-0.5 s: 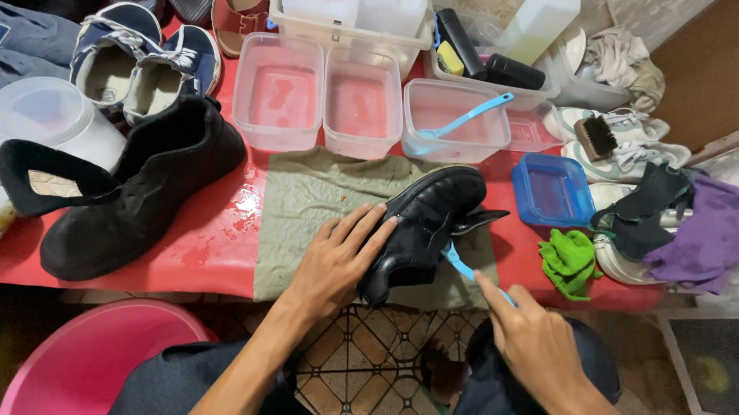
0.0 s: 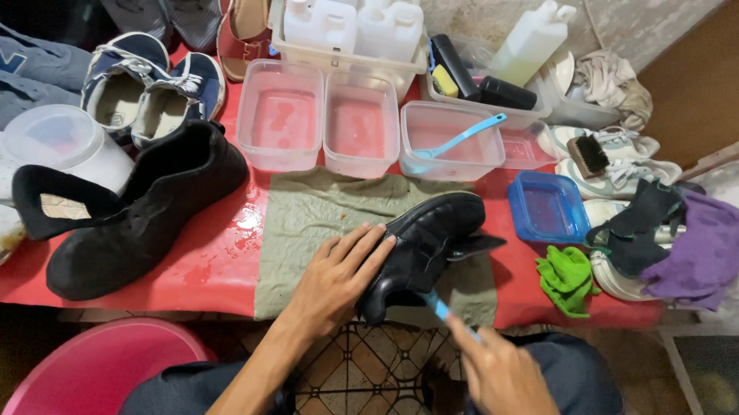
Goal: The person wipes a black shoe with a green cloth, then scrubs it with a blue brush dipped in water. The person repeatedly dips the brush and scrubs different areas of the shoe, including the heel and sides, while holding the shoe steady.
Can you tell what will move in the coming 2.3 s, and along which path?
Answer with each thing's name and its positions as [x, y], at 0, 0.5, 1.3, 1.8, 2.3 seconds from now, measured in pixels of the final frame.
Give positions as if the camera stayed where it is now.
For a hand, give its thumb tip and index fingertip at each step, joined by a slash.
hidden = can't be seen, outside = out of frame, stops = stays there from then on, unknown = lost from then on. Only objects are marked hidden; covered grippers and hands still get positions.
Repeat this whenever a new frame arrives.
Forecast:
blue plastic brush: [446, 314] [460, 312] [460, 285] [406, 323] [433, 304]
left hand: [346, 283]/[390, 236] [354, 278]/[393, 237] [349, 279]/[392, 235] [357, 276]/[387, 235] [360, 273]/[389, 232]
right hand: [466, 355]/[447, 312] [487, 354]/[465, 311] [486, 338]/[469, 296] [420, 313]/[418, 281] [399, 271]/[411, 241]

